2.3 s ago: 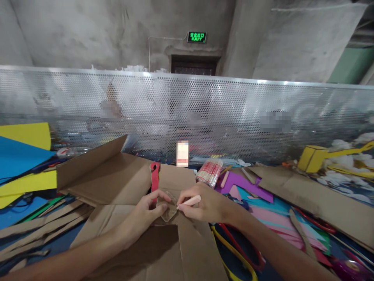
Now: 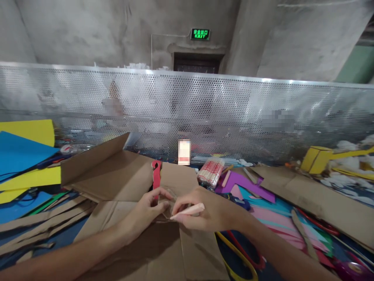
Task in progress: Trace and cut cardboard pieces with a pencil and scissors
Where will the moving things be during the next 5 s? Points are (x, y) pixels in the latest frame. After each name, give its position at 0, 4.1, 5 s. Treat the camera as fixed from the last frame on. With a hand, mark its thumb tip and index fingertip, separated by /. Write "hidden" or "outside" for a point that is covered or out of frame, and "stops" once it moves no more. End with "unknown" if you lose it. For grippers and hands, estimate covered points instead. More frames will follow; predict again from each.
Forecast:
pale pink marker pencil: (189, 212) (190, 185) (174, 191)
left hand: (171, 203)/(170, 202) (173, 201)/(173, 199) (166, 194)/(168, 198)
right hand: (183, 220)/(174, 223) (186, 200)/(171, 206) (169, 195)/(162, 203)

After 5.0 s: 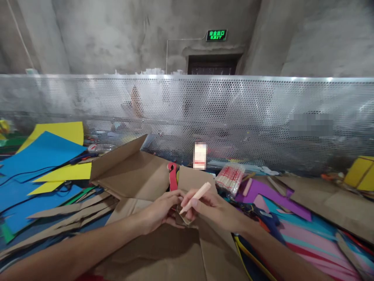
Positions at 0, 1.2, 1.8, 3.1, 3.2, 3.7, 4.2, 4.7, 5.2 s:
pale pink marker pencil: (196, 197) (202, 199) (201, 199) (202, 190) (202, 190) (206, 193) (207, 194) stops
left hand: (185, 199)/(187, 203) (188, 205)/(187, 205) (189, 205)/(188, 205) (190, 209)/(188, 208) stops
right hand: (191, 201)/(182, 209) (199, 218)/(189, 203) (200, 204)/(192, 200) (195, 194)/(190, 194) (196, 194)/(190, 196) (200, 196)/(198, 203) (203, 199)/(199, 204) stops

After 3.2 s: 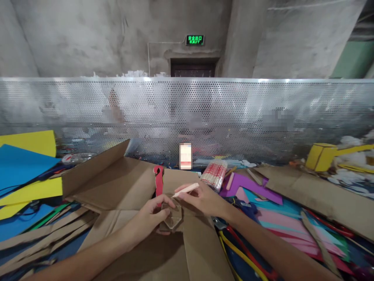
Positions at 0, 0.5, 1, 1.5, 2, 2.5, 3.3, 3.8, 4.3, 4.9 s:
pale pink marker pencil: (186, 190) (190, 192) (191, 193) (191, 193) (192, 194) (193, 197) (188, 199) (185, 203) (185, 203) (185, 193)
left hand: (175, 211)/(173, 210) (175, 212)/(174, 209) (175, 211)/(174, 210) (174, 213)/(173, 210) (176, 212)/(173, 210) (176, 212)/(173, 211) (176, 212)/(174, 211) (176, 213)/(175, 199) (173, 210)/(166, 202) (171, 206)/(166, 190)
right hand: (179, 195)/(175, 198) (184, 197)/(183, 203) (187, 199)/(184, 204) (187, 198)/(184, 203) (187, 200)/(184, 206) (187, 204)/(183, 210) (182, 203)/(175, 207) (180, 218)/(175, 211) (179, 217)/(175, 211) (178, 198)/(171, 200)

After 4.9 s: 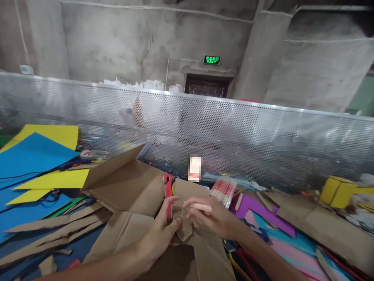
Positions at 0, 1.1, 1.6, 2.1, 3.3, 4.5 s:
pale pink marker pencil: (199, 207) (181, 196) (185, 193) (189, 192) (195, 196) (191, 215)
left hand: (184, 217)/(177, 200) (185, 215)/(180, 200) (184, 216)/(179, 203) (184, 215)/(176, 211) (185, 218)/(180, 219) (179, 222)/(178, 219)
right hand: (192, 211)/(184, 212) (173, 202)/(174, 209) (179, 197)/(181, 206) (183, 194)/(183, 203) (190, 202)/(191, 213) (188, 228)/(179, 231)

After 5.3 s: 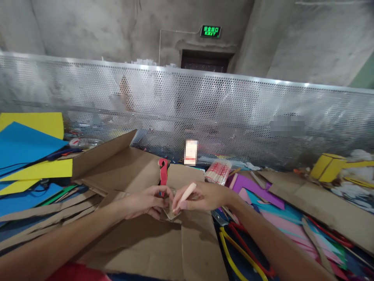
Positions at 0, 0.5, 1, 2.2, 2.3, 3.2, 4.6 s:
pale pink marker pencil: (185, 197) (188, 188) (188, 190) (168, 207) (166, 208) (165, 213) (189, 192)
left hand: (171, 205)/(172, 201) (172, 204)/(172, 201) (173, 204)/(173, 202) (168, 187)/(174, 198) (168, 187)/(174, 197) (170, 192)/(176, 198) (174, 205)/(172, 202)
right hand: (181, 209)/(176, 216) (183, 197)/(176, 203) (181, 195)/(180, 195) (167, 210)/(167, 214) (166, 212)/(167, 216) (164, 213)/(166, 219) (192, 193)/(183, 197)

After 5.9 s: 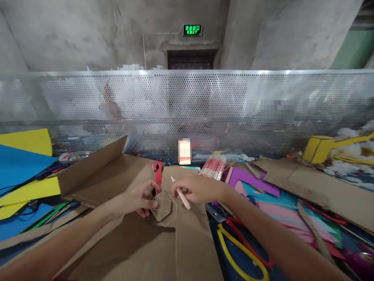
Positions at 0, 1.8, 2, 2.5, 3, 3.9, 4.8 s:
pale pink marker pencil: (181, 194) (220, 211) (220, 210) (215, 222) (210, 238) (210, 238) hidden
large notched cardboard sheet: (162, 237) (166, 236) (167, 235) (157, 223) (157, 227) (154, 228) (148, 220)
scissors with red and yellow handles: (237, 238) (237, 238) (237, 238) (237, 238) (237, 238) (234, 234) (208, 223)
left hand: (159, 204)/(158, 193) (167, 202)/(163, 194) (166, 201)/(163, 195) (155, 190)/(154, 190) (155, 194)/(154, 192) (158, 197)/(162, 190) (158, 181)/(157, 175)
right hand: (185, 195)/(176, 200) (219, 208)/(217, 214) (221, 208)/(216, 213) (220, 214)/(210, 226) (219, 212)/(211, 220) (239, 252)/(220, 216) (198, 231)/(195, 221)

